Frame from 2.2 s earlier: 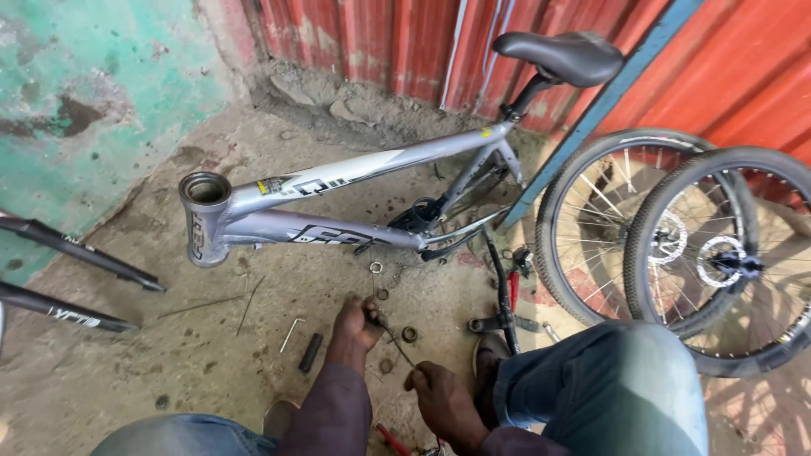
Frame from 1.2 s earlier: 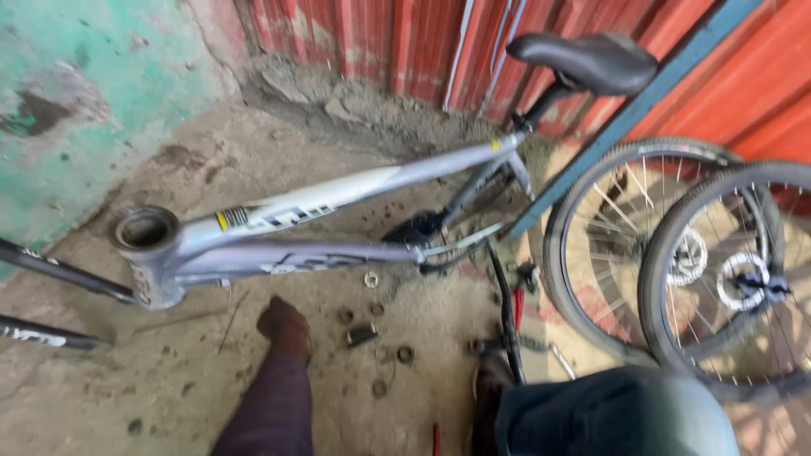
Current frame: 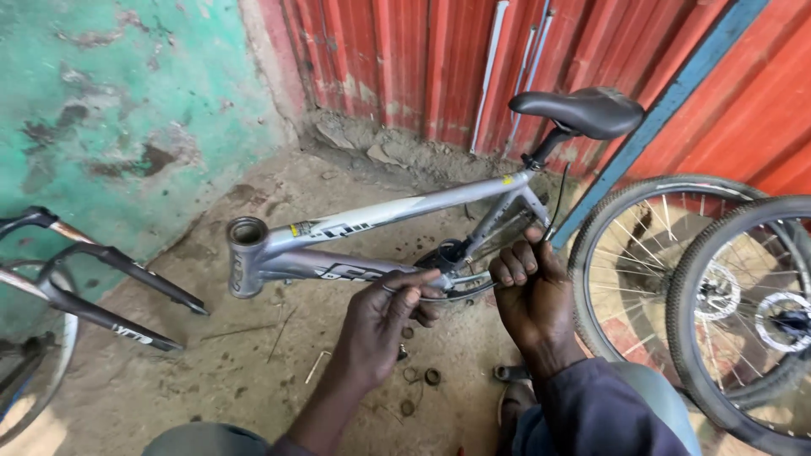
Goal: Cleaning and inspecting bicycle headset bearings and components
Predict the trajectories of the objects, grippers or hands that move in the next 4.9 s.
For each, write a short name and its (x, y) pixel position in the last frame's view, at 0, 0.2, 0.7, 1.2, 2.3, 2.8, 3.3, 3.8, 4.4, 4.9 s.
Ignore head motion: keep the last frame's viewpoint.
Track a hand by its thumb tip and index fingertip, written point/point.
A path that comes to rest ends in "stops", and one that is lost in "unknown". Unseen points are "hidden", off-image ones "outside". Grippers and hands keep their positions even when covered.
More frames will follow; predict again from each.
black cable with housing: (488, 279) (473, 271) (445, 276) (437, 273) (387, 351) (518, 301) (528, 294) hidden hidden hidden
left hand: (417, 290)/(436, 273) (411, 294)/(425, 275) (385, 292)/(394, 274) (341, 278)/(345, 267) (246, 283)/(276, 305) (345, 287)/(355, 282) (355, 325)/(340, 317) (368, 321)/(353, 312) (377, 318)/(360, 306) (372, 326)/(359, 316)
right hand: (550, 236)/(535, 232) (534, 245)/(508, 239) (507, 259)/(485, 257) (526, 247)/(514, 239) (469, 270)/(458, 291) (534, 265)/(534, 271) (561, 284)/(560, 287) (544, 310)/(541, 304) (419, 368)/(421, 363) (409, 367)/(410, 362)

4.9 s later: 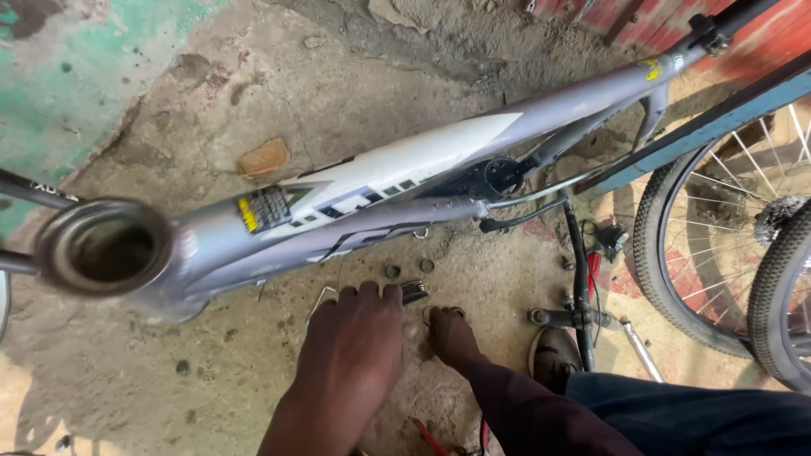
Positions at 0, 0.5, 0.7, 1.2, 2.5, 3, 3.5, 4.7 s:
red-handled cutting pliers: (456, 445) (456, 445) (456, 445) (456, 445) (456, 445) (456, 445) (456, 445) outside
left hand: (406, 336)/(383, 313) (454, 342)/(447, 342) (464, 367)/(453, 372) (515, 380)/(507, 419) (508, 347)/(522, 348) (516, 362)/(496, 363) (539, 407)/(512, 429) (405, 348)/(412, 347)
right hand: (433, 333)/(434, 325) (484, 357)/(491, 354) (489, 387)/(491, 380) (524, 371)/(508, 430) (531, 345)/(507, 393) (525, 348)/(528, 394) (525, 403)/outside (434, 448)/(428, 441)

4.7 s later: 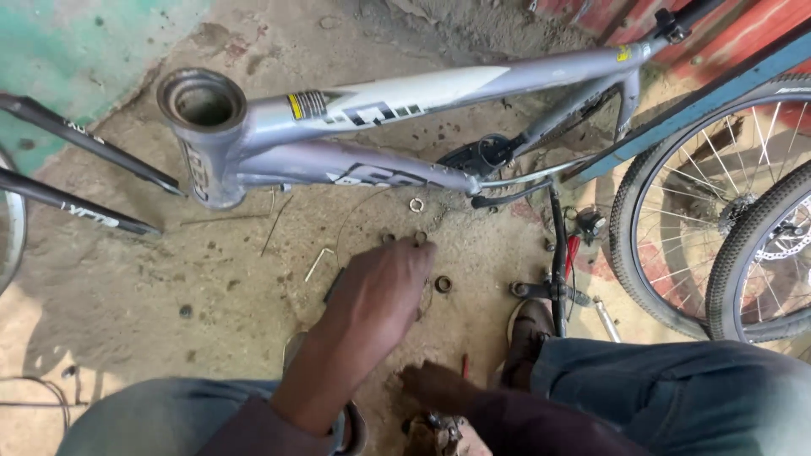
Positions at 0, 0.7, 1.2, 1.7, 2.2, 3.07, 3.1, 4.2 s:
red-handled cutting pliers: (446, 412) (466, 363) (498, 285) (481, 323) (493, 334) (484, 302) (485, 295) (455, 269)
left hand: (405, 266)/(411, 266) (398, 228)/(392, 232) (444, 242)/(438, 252) (453, 231)/(467, 234) (468, 236)/(473, 242) (429, 237)/(468, 233) (436, 243)/(467, 245) (504, 281)/(496, 243)
right hand: (422, 391)/(417, 386) (435, 370)/(442, 355) (504, 316)/(468, 278) (470, 364)/(454, 274) (483, 372)/(445, 300) (474, 333)/(513, 295) (474, 322)/(521, 280) (459, 360)/(491, 253)

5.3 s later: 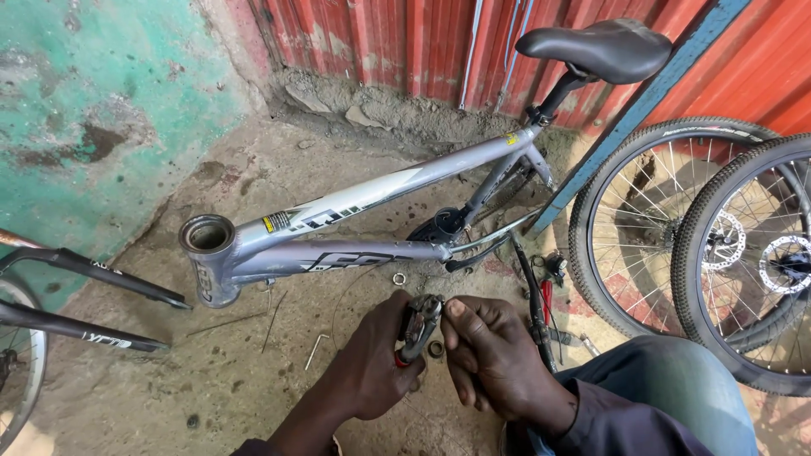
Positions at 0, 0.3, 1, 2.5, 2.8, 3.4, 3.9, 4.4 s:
red-handled cutting pliers: (418, 332) (417, 337) (413, 345) (417, 314) (421, 313) (429, 338) (382, 404) (419, 433)
left hand: (419, 357)/(418, 330) (418, 359)/(423, 311) (401, 362)/(419, 309) (438, 329)/(433, 306) (435, 328)/(438, 306) (447, 338)/(455, 297) (433, 295)/(431, 314) (420, 281)/(426, 303)
right hand: (455, 304)/(455, 347) (462, 318)/(467, 346) (451, 345)/(456, 389) (427, 334)/(447, 282) (447, 297)/(454, 272) (463, 289)/(460, 301) (447, 297)/(447, 301) (432, 297)/(432, 306)

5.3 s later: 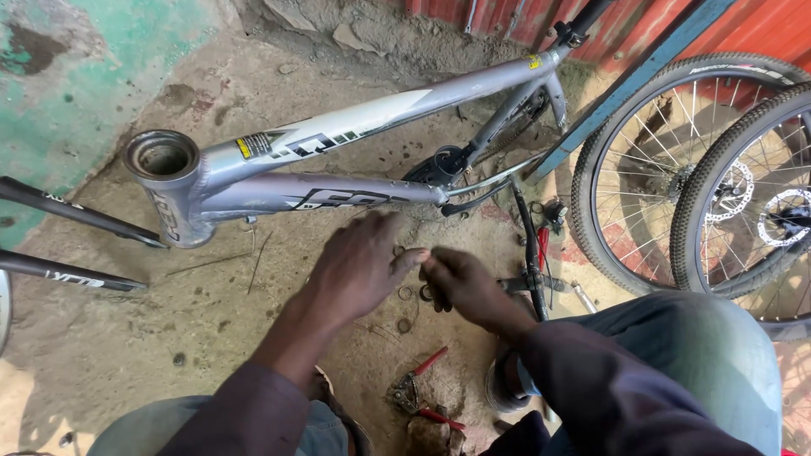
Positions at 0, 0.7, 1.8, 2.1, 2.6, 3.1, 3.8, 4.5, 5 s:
dirty rag: (431, 433) (431, 433) (431, 433) (431, 433) (431, 433) (406, 435) (452, 312) (410, 323) (459, 307)
headset bearing ring: hidden (397, 243) (397, 243) (397, 243) (397, 243) (397, 250) (398, 263) (382, 250) (369, 241)
thin dark metal ring: (404, 326) hidden hidden (393, 304) (398, 317) (403, 329) stops
left hand: (407, 249)/(394, 238) (384, 272)/(374, 242) (354, 254)/(356, 264) (366, 278)/(361, 279) (365, 271)/(363, 277) (361, 267)/(371, 256) (429, 257)/(403, 268) (419, 271)/(407, 278) (402, 248)/(386, 250)
right hand: (429, 265)/(430, 284) (405, 307)/(405, 295) (380, 292)/(390, 271) (396, 302)/(387, 297) (385, 293)/(381, 286) (413, 419)/(406, 420) (450, 228)/(441, 229) (441, 276)/(434, 268) (441, 295)/(411, 280)

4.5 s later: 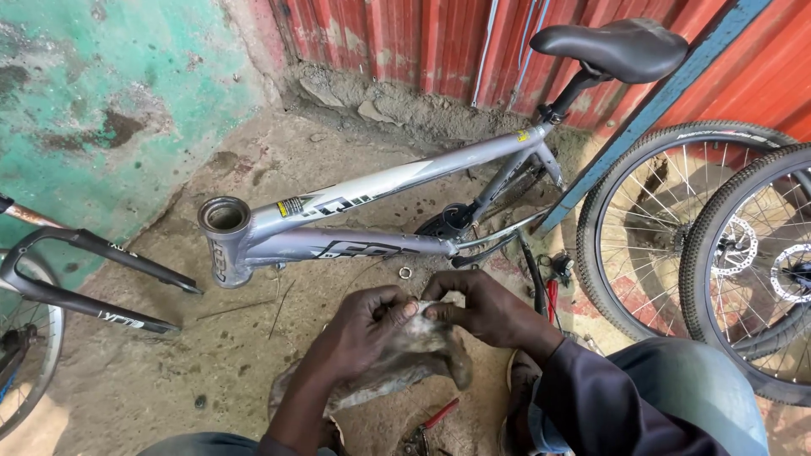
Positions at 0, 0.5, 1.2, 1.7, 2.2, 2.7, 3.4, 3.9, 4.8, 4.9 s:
dirty rag: (399, 358) (446, 346) (419, 320) (418, 347) (411, 346) (414, 336) (414, 350) (416, 353) (404, 340) (399, 330)
headset bearing ring: (386, 296) (374, 287) (402, 279) (428, 285) (415, 283) (423, 272) stops
left hand: (410, 313)/(402, 320) (393, 291)/(382, 294) (404, 285)/(394, 275) (413, 297)/(418, 280) (406, 284)/(404, 275) (412, 276)/(411, 277) (410, 284)/(410, 286) (415, 285)/(411, 283) (402, 281)/(390, 270) (401, 282)/(388, 269)
right hand: (428, 317)/(423, 310) (430, 336)/(405, 322) (425, 295)/(417, 293) (431, 289)/(426, 299) (419, 300)/(420, 304) (426, 288)/(418, 294) (415, 292)/(409, 292) (423, 285)/(419, 298) (421, 294)/(414, 289) (420, 294)/(413, 290)

